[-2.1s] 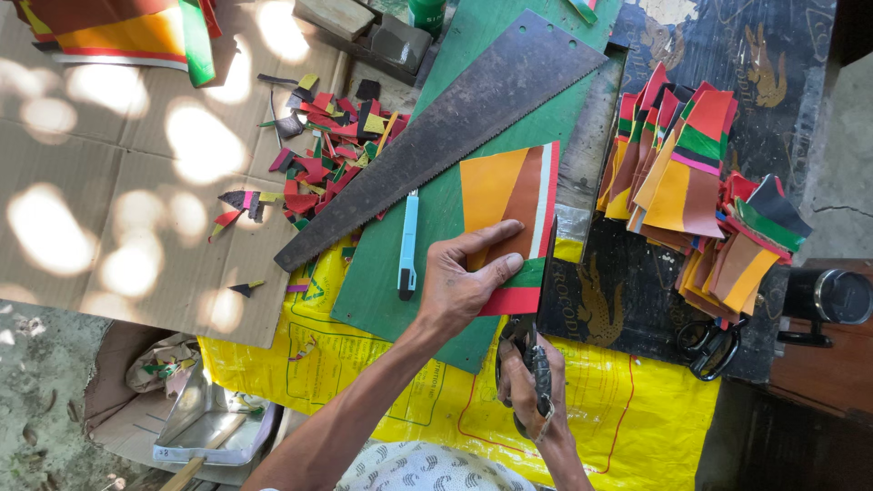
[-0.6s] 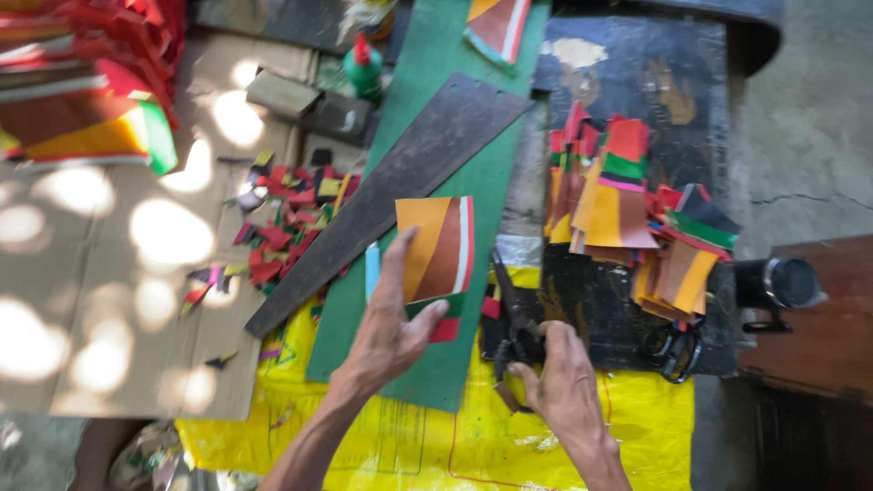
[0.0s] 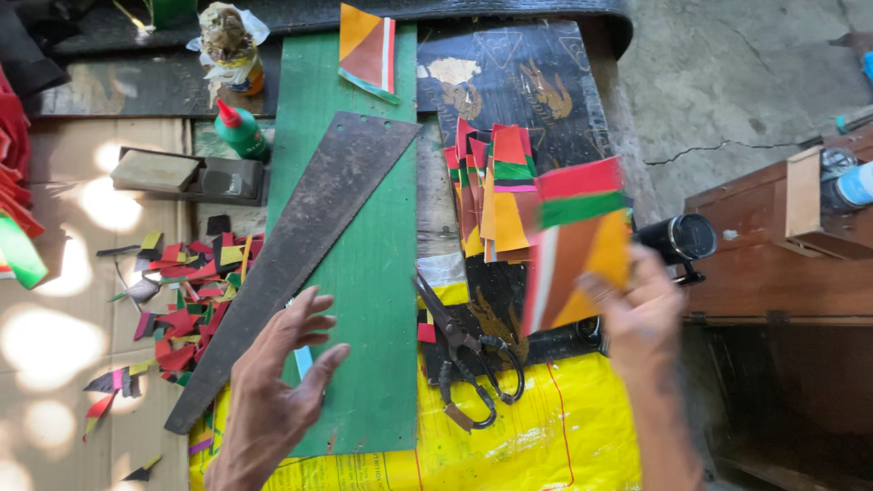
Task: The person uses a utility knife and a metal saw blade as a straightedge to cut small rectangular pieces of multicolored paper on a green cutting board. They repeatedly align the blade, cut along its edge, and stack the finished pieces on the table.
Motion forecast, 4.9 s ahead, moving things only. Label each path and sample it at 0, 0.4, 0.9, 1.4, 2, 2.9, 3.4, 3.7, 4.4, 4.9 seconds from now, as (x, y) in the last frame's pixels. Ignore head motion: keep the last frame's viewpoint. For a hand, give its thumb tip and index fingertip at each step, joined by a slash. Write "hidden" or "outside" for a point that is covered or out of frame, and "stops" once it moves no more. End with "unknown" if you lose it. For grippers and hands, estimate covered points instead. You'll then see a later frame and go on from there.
orange-brown piece with white stripe and red-green end: (578, 245) (536, 216) stops
metal saw blade: (311, 235) (311, 235) (311, 235) (311, 235) (311, 235) (340, 215) (286, 225) (271, 220) (285, 210) (345, 257)
light blue utility knife: (303, 357) (303, 357) (303, 357) (194, 360) (211, 346) (223, 346) (143, 338) (156, 341) (194, 339) (298, 438)
tapered orange-brown piece with black-green end: (597, 247) (597, 247) (597, 247) (597, 247) (597, 247) (622, 232) (604, 268) (383, 313) (373, 297) (349, 284)
left hand: (346, 354)/(316, 283) (293, 344)/(275, 305) (326, 348)/(289, 316) (230, 372)/(213, 352) (246, 366)/(205, 342) (259, 369)/(214, 356) (211, 356)/(224, 344) (223, 344)/(235, 331) (261, 343)/(269, 334) (341, 424)/(345, 424)
right hand: (572, 286)/(591, 254) (608, 262)/(625, 240) (473, 365)/(487, 317) (472, 246)/(476, 224) (622, 240)/(629, 229) (601, 264)/(652, 253) (619, 318)/(645, 291) (404, 368)/(412, 343) (363, 374)/(364, 316) (500, 339)/(491, 318)

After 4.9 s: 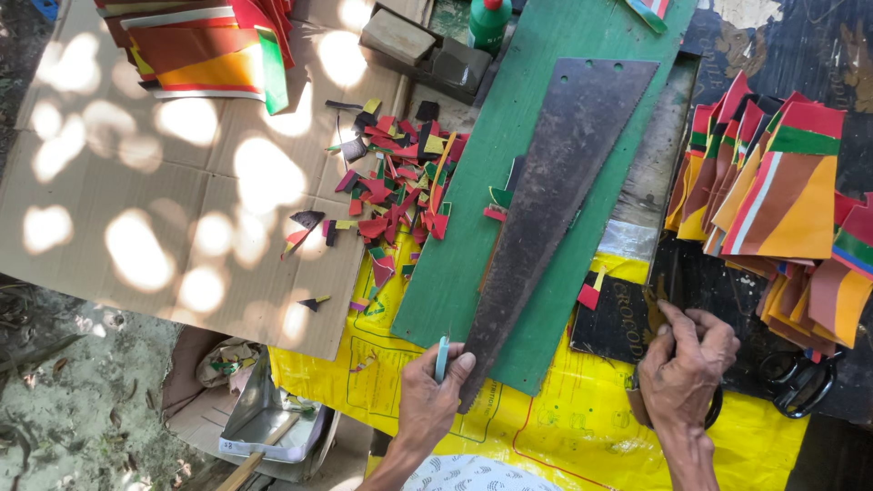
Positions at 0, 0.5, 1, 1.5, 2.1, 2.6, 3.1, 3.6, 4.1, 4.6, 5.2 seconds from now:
metal saw blade: (557, 198) (559, 197) (558, 172) (558, 152) (555, 155) (553, 155) (553, 156) (549, 156) (549, 152) (564, 111) (564, 111)
light blue utility knife: (442, 360) (437, 369) (434, 365) (433, 367) (435, 369) (432, 373) (432, 372) (432, 368) (435, 367) (337, 299) (423, 85)
left hand: (472, 354)/(472, 353) (470, 358)/(459, 393) (466, 352)/(457, 390) (467, 353)/(458, 389) (467, 357)/(459, 390) (467, 364)/(459, 393) (467, 359)/(456, 395) (468, 357)/(459, 391) (468, 358)/(459, 391) (363, 296)/(355, 280) (432, 89)/(426, 86)
right hand: (661, 327)/(660, 302) (531, 243)/(545, 203) (523, 220)/(533, 183) (522, 217)/(533, 180) (520, 218)/(534, 181) (519, 219)/(534, 184) (520, 220)/(534, 183) (521, 225)/(531, 185) (517, 230)/(531, 182) (498, 258)/(522, 167) (493, 243)/(520, 151)

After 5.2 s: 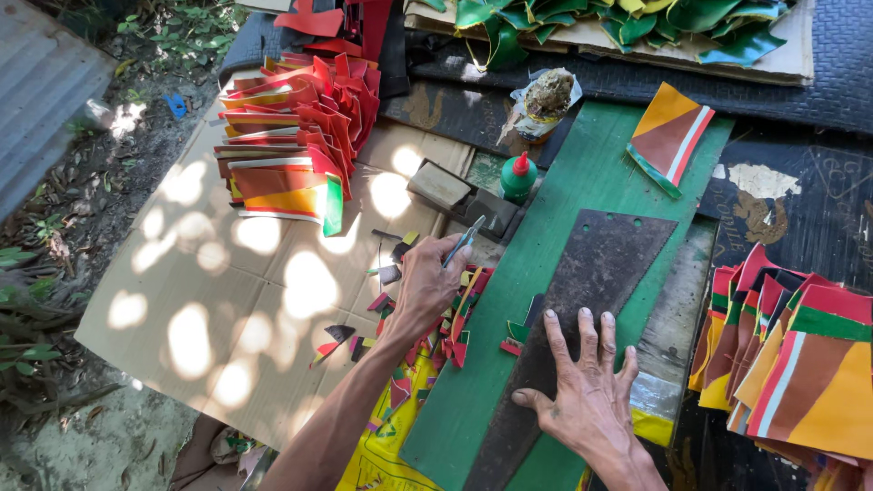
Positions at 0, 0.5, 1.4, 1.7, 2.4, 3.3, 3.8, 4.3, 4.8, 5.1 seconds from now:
light blue utility knife: (461, 244) (464, 232) (487, 230) (474, 209) (479, 212) (484, 226) (486, 239) (474, 225) (535, 310) (539, 307)
left hand: (467, 250)/(463, 243) (464, 233)/(463, 232) (469, 233)/(475, 230) (473, 231)/(476, 232) (473, 235)/(478, 225) (478, 230)/(483, 241) (474, 226)/(479, 250) (472, 227)/(477, 249) (538, 318)/(542, 310) (543, 312)/(549, 310)
right hand: (517, 396)/(548, 309) (516, 393)/(546, 303) (519, 384)/(550, 296) (518, 381)/(550, 296) (518, 382)/(550, 297) (518, 380)/(551, 294) (519, 386)/(550, 296) (519, 383)/(551, 297) (537, 384)/(553, 300) (532, 387)/(554, 303)

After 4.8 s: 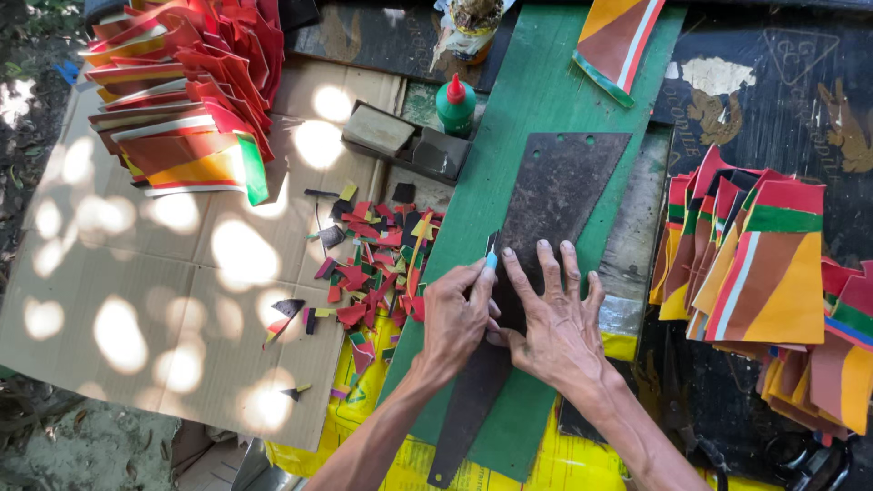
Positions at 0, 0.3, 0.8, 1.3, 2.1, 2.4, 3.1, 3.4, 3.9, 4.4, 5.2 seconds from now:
light blue utility knife: (490, 262) (493, 259) (498, 265) (484, 313) (494, 269) (495, 270) (495, 272) (490, 296) (468, 340) (492, 276) (494, 280)
left hand: (493, 270)/(498, 261) (497, 264)/(505, 259) (497, 273)/(499, 272) (483, 324)/(483, 325) (494, 277)/(495, 269) (494, 277)/(495, 269) (494, 290)/(494, 286) (487, 310)/(489, 307) (466, 349)/(470, 338) (490, 284)/(491, 276) (491, 296)/(493, 293)

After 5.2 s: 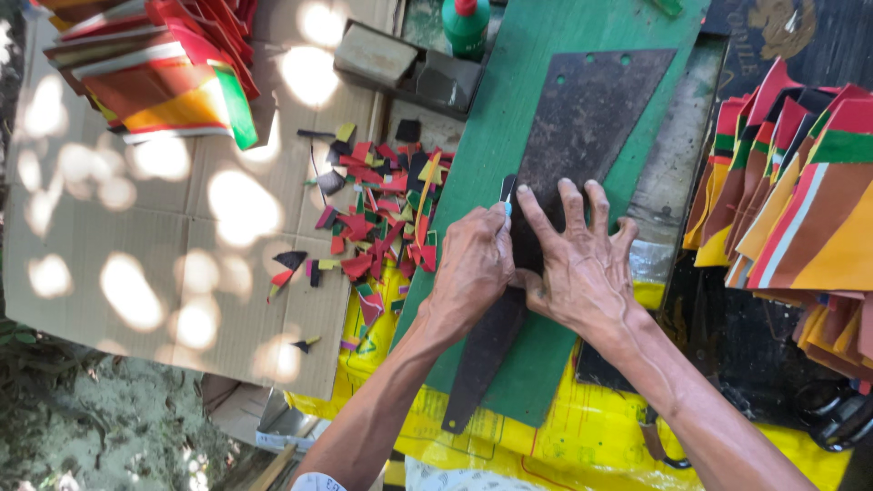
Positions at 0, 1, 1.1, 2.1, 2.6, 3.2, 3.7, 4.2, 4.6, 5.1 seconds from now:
metal saw blade: (561, 205) (561, 205) (561, 205) (561, 205) (561, 205) (561, 205) (561, 205) (516, 158) (476, 145) (492, 141)
light blue utility knife: (506, 210) (464, 229) (492, 175) (442, 284) (443, 283) (435, 248) (405, 371) (333, 364) (240, 337) (254, 326)
tapered orange-brown piece with black-green end: (499, 226) (499, 226) (499, 226) (499, 226) (499, 226) (499, 226) (499, 226) (499, 226) (521, 261) (539, 257)
black, green and red offcut strip: hidden (495, 210) (490, 208) (451, 192) stops
left hand: (503, 228)/(505, 225) (487, 230)/(479, 228) (506, 185)/(494, 194) (464, 288)/(447, 283) (464, 285)/(449, 275) (442, 246)/(437, 245) (429, 366)/(415, 381) (362, 350)/(368, 337) (259, 307)/(275, 290) (279, 303)/(293, 284)
right hand: (521, 284)/(522, 192) (512, 281)/(522, 193) (511, 278)/(524, 189) (507, 274)/(528, 199) (510, 270)/(528, 197) (511, 270)/(527, 197) (510, 244)/(519, 155) (575, 266)/(571, 241) (529, 279)/(496, 268) (611, 295)/(620, 271)

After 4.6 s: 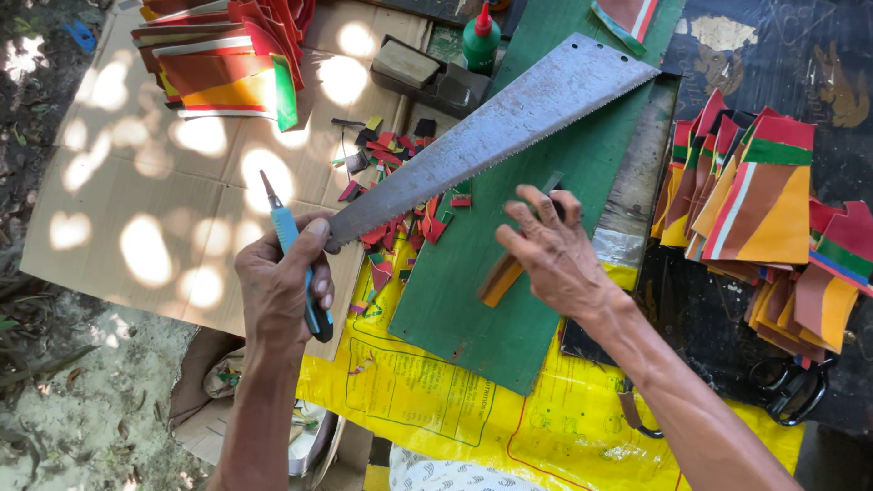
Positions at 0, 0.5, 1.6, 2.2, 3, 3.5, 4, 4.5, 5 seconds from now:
metal saw blade: (505, 125) (517, 125) (526, 144) (572, 207) (583, 210) (585, 206) (582, 209) stops
light blue utility knife: (293, 252) (306, 245) (330, 266) (443, 381) stops
tapered orange-brown piece with black-green end: (525, 245) (542, 239) (538, 229) (517, 234) stops
left hand: (317, 225)/(327, 221) (334, 225)/(342, 218) (369, 253)/(381, 247) (474, 378)/(477, 376) (469, 375)/(467, 389) stops
right hand: (535, 250)/(508, 237) (602, 271)/(609, 252) (532, 290)/(561, 247) (589, 270)/(612, 240) (549, 224)/(571, 185) (549, 221)/(571, 182) (548, 225)/(569, 180) (548, 285)/(570, 181) (547, 286)/(568, 182)

